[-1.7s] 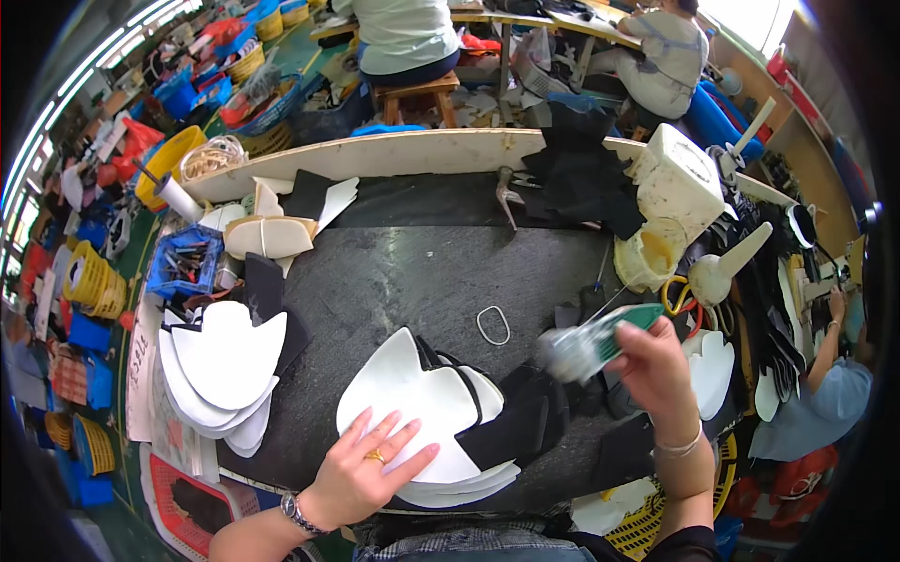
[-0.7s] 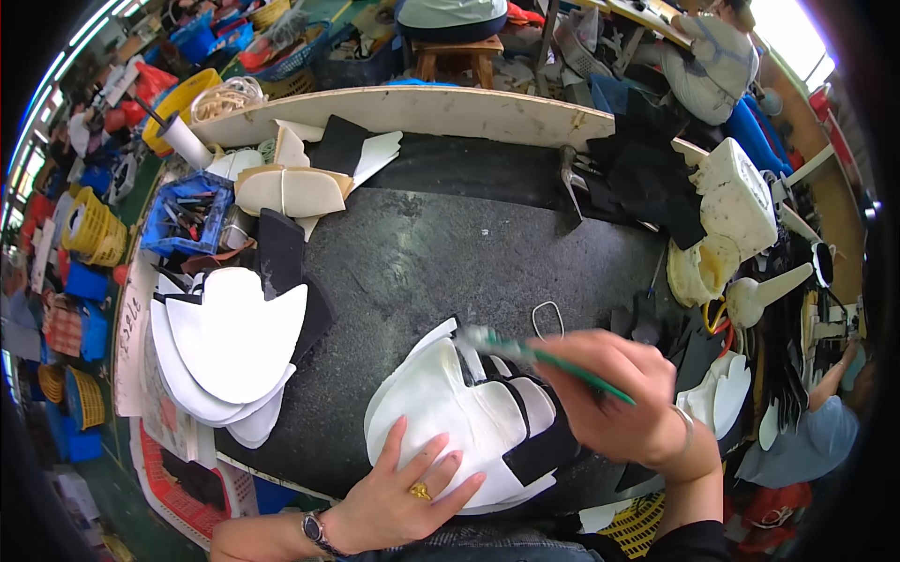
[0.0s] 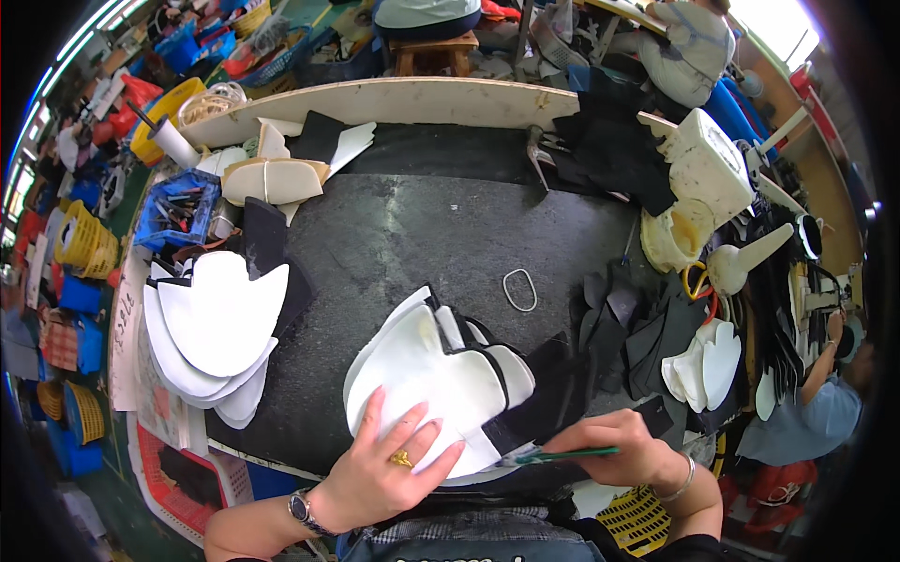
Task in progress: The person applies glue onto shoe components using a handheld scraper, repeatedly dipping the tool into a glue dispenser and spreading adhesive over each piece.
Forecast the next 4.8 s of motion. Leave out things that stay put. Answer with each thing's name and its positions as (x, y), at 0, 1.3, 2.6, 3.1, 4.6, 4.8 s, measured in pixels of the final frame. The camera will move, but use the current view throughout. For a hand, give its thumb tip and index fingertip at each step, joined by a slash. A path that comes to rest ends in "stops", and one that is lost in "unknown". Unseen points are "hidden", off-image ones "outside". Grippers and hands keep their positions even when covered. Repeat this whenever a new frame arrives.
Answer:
green glue scraper brush: (560, 455) (468, 395) (495, 405) (443, 337) (716, 254) (698, 298)
white and black shoe upper: hidden hidden (432, 398) (432, 398) (287, 106) (310, 143)
left hand: (430, 466)/(458, 450) (425, 463)/(456, 440) (431, 472)/(458, 455) (437, 476)/(464, 461) (266, 152)/(284, 114) (410, 354)/(404, 283)
right hand: (568, 458)/(555, 451) (497, 409)/(456, 382) (519, 437)/(501, 414) (458, 346)/(431, 323) (717, 248)/(715, 246) (701, 294)/(699, 284)

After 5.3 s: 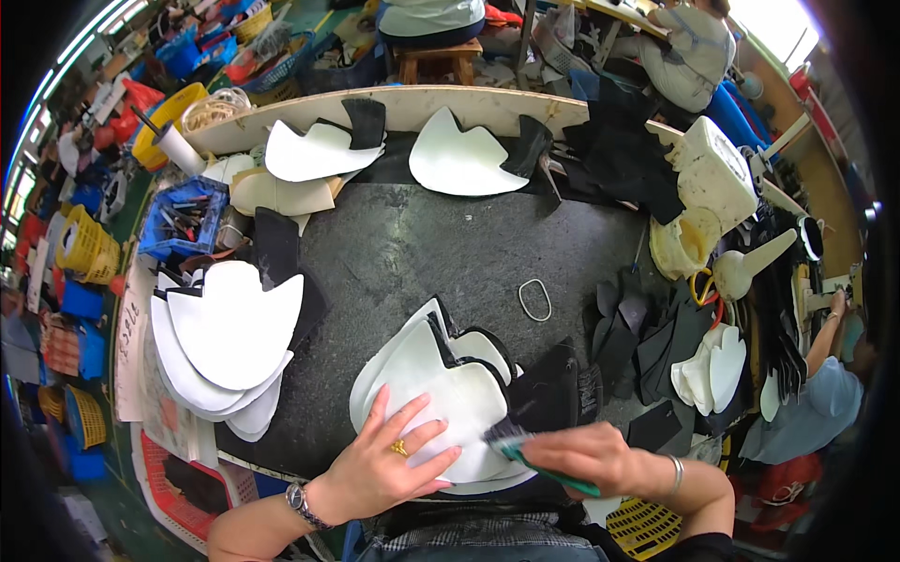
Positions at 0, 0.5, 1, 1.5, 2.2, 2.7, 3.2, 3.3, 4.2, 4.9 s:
green glue scraper brush: (529, 455) (482, 313) (523, 443) (554, 440) (684, 376) (722, 241) (579, 394) (589, 399) (707, 333) (525, 464)
white and black shoe upper: (437, 400) (437, 400) (437, 400) (437, 400) (437, 400) (437, 400) (437, 400) (437, 400) (216, 146) (209, 193)
left hand: (442, 492)/(453, 457) (445, 489)/(460, 460) (438, 480)/(457, 461) (435, 483)/(454, 462) (431, 483)/(462, 464) (408, 474)/(450, 461) (422, 470)/(458, 456) (421, 470)/(457, 455) (182, 216)/(199, 167) (427, 486)/(453, 450)
right hand: (547, 472)/(531, 454) (493, 327)/(471, 303) (541, 463)/(531, 434) (561, 455)/(534, 448) (683, 388)/(666, 383) (724, 238)/(724, 236) (588, 397)/(565, 398) (598, 402)/(577, 402) (722, 331)/(716, 321) (550, 480)/(533, 468)

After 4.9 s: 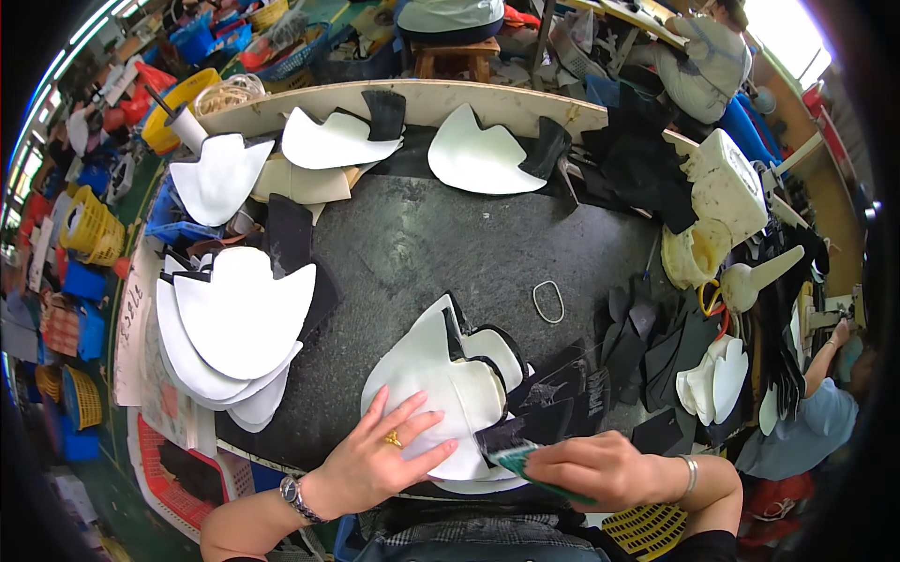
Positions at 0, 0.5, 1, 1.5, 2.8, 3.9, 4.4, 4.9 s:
green glue scraper brush: (529, 465) (468, 283) (575, 441) (624, 423) (703, 238) (518, 366) (488, 386) (549, 429)
white and black shoe upper: (433, 393) (433, 393) (433, 393) (433, 393) (370, 204) (382, 236) stops
left hand: (428, 484)/(456, 448) (430, 481)/(461, 451) (396, 462)/(445, 451) (394, 459)/(442, 452) (308, 270)/(358, 238) (460, 483)/(462, 447) (445, 468)/(461, 445) (441, 470)/(477, 453)
right hand: (553, 482)/(537, 469) (482, 298)/(475, 283) (619, 458)/(575, 455) (651, 431)/(616, 428) (702, 232)/(707, 226) (525, 376)/(509, 354) (519, 409)/(496, 389) (559, 446)/(555, 424)

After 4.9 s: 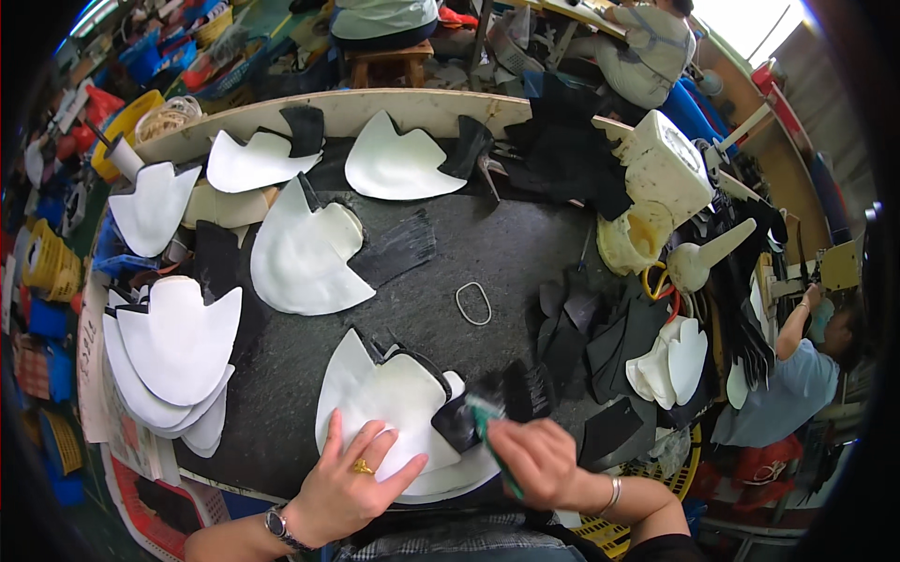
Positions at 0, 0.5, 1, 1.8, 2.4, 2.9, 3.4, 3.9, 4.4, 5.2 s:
green glue scraper brush: (489, 433) (666, 240) (491, 445) (614, 366) (667, 255) (666, 300) (515, 408) (512, 482) (487, 451) (537, 459)
white and black shoe upper: (387, 407) (387, 407) (387, 407) (375, 423) (315, 54) (395, 141) stops
left hand: (389, 482)/(421, 462) (360, 490)/(390, 482) (369, 491)/(399, 481) (352, 483)/(389, 473) (257, 92)/(302, 44) (423, 219)/(401, 177) (402, 504)/(423, 480) (406, 502)/(418, 480) (409, 506)/(433, 488) (390, 504)/(417, 489)
right hand: (504, 449)/(494, 428) (665, 235)/(671, 235) (521, 440)/(493, 443) (625, 369)/(609, 358) (669, 249)/(669, 243) (677, 294)/(672, 283) (516, 416)/(509, 402) (530, 492)/(500, 477) (523, 462)/(510, 455) (540, 465)/(544, 452)

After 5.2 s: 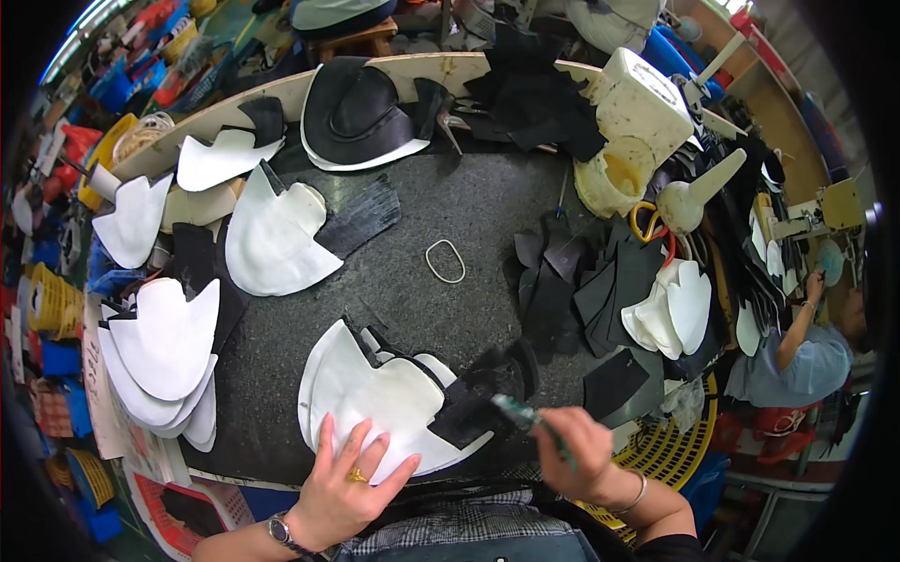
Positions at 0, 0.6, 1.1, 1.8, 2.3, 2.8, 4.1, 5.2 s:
green glue scraper brush: (534, 423) (641, 176) (664, 200) (445, 389) (429, 389) (509, 404) (652, 182) (446, 368)
white and black shoe upper: (380, 400) (352, 223) (444, 192) (493, 211) stops
white and black shoe upper: hidden (367, 405) (367, 405) (367, 405) (367, 405) (367, 405) (422, 168) (414, 207)
left hand: (388, 481)/(414, 463) (268, 301)/(318, 246) (459, 265)/(499, 199) (358, 463)/(385, 442) (367, 469)/(383, 447) (372, 475)/(403, 458) (360, 162)/(366, 104) (418, 478)/(428, 448)
right hand: (540, 428)/(540, 415) (641, 173)/(645, 170) (670, 192)/(667, 191) (446, 397)/(436, 379) (454, 400)/(419, 380) (525, 426)/(514, 408) (653, 179)/(655, 179) (451, 378)/(444, 363)

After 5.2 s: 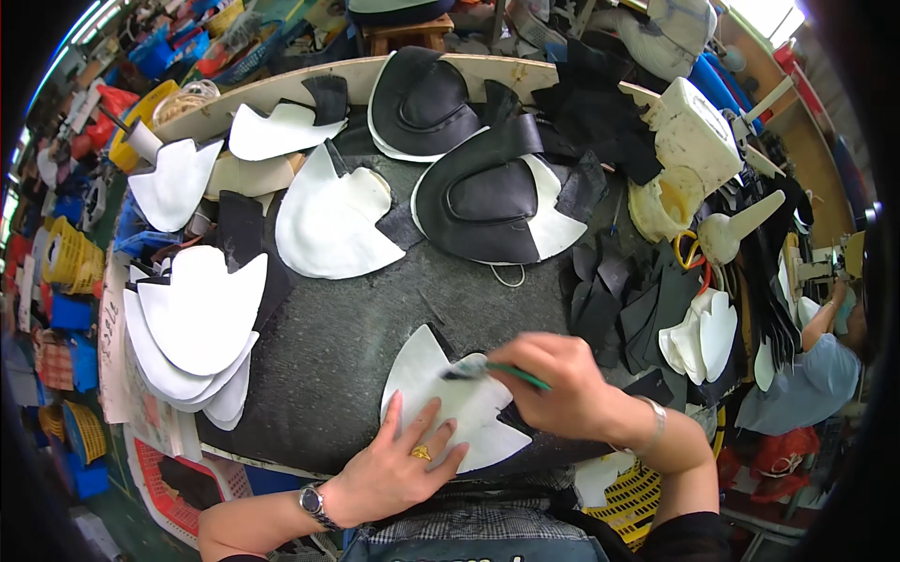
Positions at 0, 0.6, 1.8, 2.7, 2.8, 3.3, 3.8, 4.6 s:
green glue scraper brush: (496, 370) (520, 472) (506, 464) (678, 204) hidden hidden hidden (683, 201)
stack of white and black shoe uppers: (200, 313) (200, 313) (200, 313) (200, 313) (200, 313) (209, 315) (335, 381) (431, 383)
left hand: (444, 476)/(459, 447) (438, 476)/(462, 455) (427, 471)/(463, 455) (511, 323)/(503, 228) (301, 323)/(224, 267) (204, 337)/(162, 342) (326, 436)/(263, 383) (411, 439)/(405, 357)
right hand: (498, 380)/(496, 364) (532, 478)/(526, 464) (526, 484)/(516, 471) (679, 223)/(702, 194) (703, 241)/(730, 209) (249, 321)/(273, 292) (376, 421)/(345, 379) (690, 213)/(687, 205)

